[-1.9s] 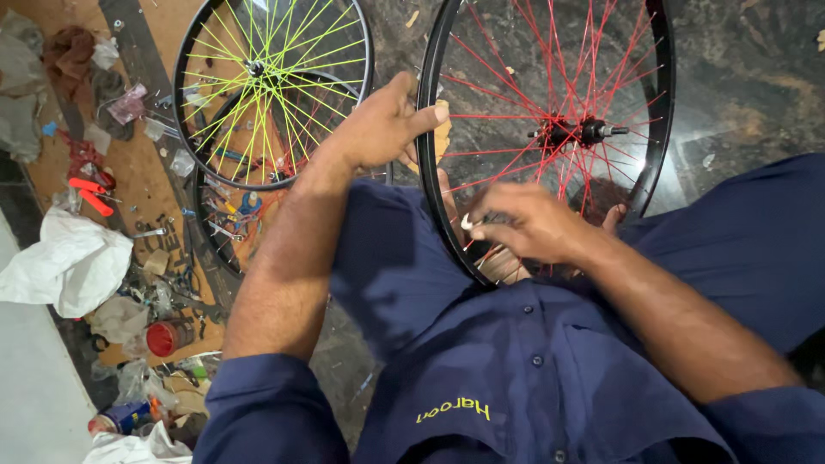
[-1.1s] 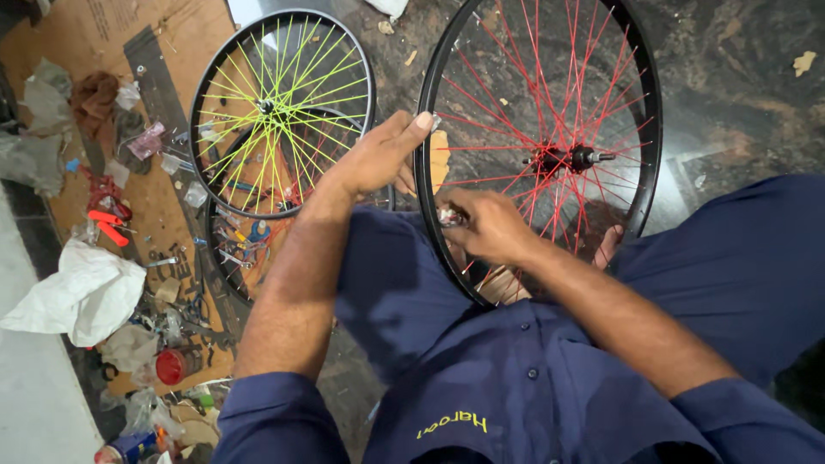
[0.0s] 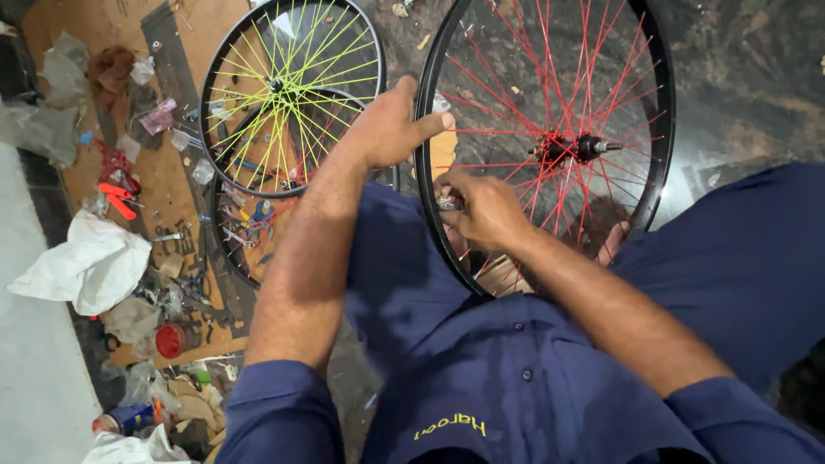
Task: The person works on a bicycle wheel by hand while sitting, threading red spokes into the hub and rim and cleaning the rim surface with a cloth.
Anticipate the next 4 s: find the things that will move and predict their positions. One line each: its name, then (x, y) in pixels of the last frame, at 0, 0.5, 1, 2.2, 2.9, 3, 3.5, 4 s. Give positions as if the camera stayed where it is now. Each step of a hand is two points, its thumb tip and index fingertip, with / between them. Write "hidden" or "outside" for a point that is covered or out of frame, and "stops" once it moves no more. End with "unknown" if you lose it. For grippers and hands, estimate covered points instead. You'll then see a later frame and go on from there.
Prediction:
left hand: (453, 120)/(412, 106) (445, 118)/(408, 104) (447, 117)/(413, 103) (448, 119)/(414, 103) (446, 121)/(414, 105) (446, 120)/(412, 104) (446, 120)/(411, 106) (441, 95)/(421, 79)
right hand: (446, 218)/(447, 187) (448, 211)/(447, 191) (443, 210)/(451, 193) (439, 214)/(448, 197) (452, 210)/(444, 192) (452, 208)/(448, 197) (445, 209)/(431, 197) (443, 223)/(437, 209)

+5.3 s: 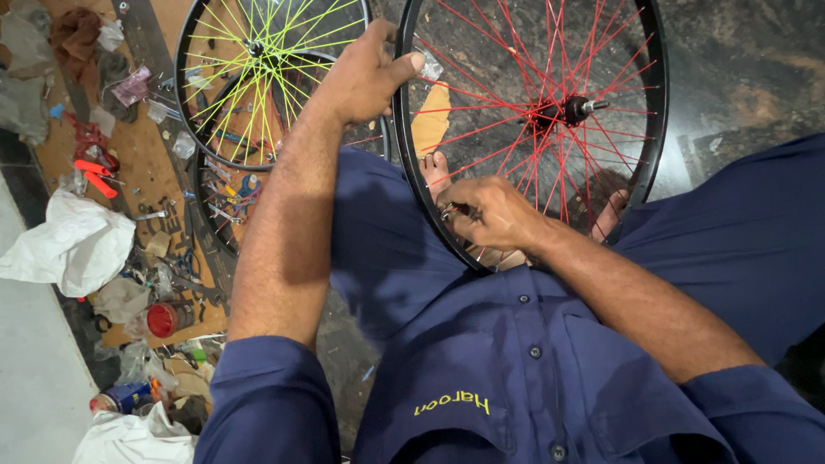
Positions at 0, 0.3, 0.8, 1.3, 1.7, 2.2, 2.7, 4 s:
black bicycle wheel with red spokes: (544, 113) (543, 114) (541, 114) (544, 111) (570, 102) (588, 84) (576, 100) (566, 110)
small round silver spoke wrench: (450, 211) (448, 212) (448, 213) (450, 213) hidden hidden hidden (457, 189)
left hand: (420, 61)/(398, 38) (420, 63)/(397, 37) (418, 64)/(397, 39) (427, 60)/(403, 30) outside outside outside (443, 72)/(409, 61)
right hand: (456, 220)/(444, 204) (455, 219)/(444, 205) (458, 221)/(444, 206) (454, 230)/(459, 212) (505, 196)/(503, 191) (565, 154)/(561, 150) (512, 194)/(509, 184) (458, 201)/(460, 172)

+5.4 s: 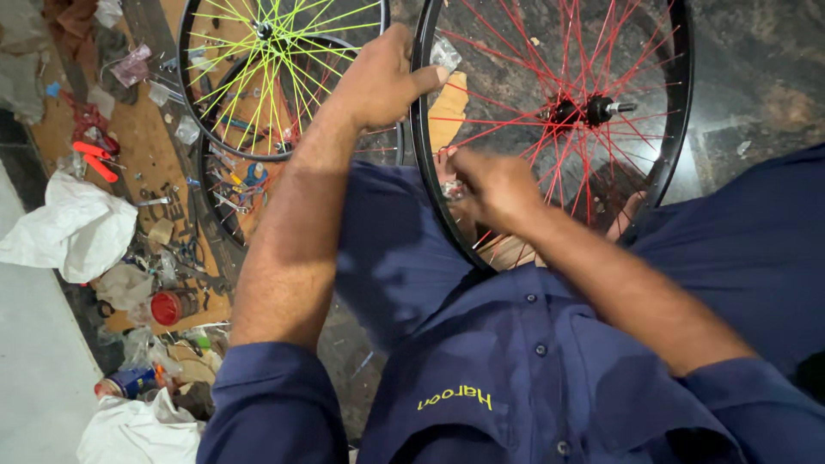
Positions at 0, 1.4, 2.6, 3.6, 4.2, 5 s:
left hand: (446, 73)/(409, 62) (447, 73)/(408, 58) (451, 72)/(420, 45) (449, 76)/(411, 60) stops
right hand: (454, 206)/(454, 176) (457, 201)/(455, 181) (458, 205)/(452, 169) (460, 184)/(454, 180) (451, 203)/(446, 172) (456, 184)/(445, 175)

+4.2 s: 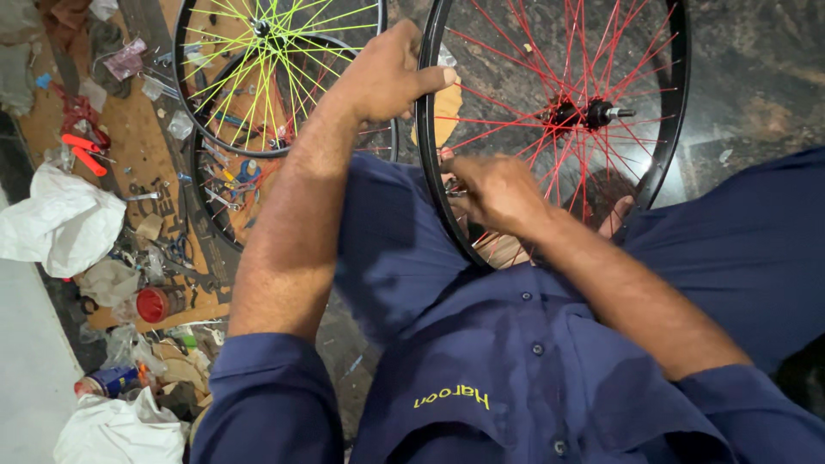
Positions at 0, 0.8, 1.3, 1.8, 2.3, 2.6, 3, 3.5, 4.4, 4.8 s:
small round silver spoke wrench: (455, 187) (453, 187) (452, 184) (451, 183) (450, 187) (453, 196) (456, 192) (480, 152) (457, 170) (452, 171)
left hand: (453, 78)/(417, 57) (454, 79)/(416, 58) (453, 76)/(418, 56) (452, 77)/(420, 52) (453, 78)/(414, 60) (448, 41)/(424, 69) (452, 41)/(424, 61) (446, 81)/(420, 64) (460, 75)/(429, 84) (453, 47)/(425, 93)
right hand: (452, 204)/(448, 173) (459, 184)/(447, 176) (455, 180)/(447, 173) (454, 174)/(448, 170) (459, 194)/(460, 181) (461, 209)/(448, 183) (461, 211)/(452, 184) (484, 174)/(484, 158) (454, 185)/(450, 154) (451, 190)/(446, 158)

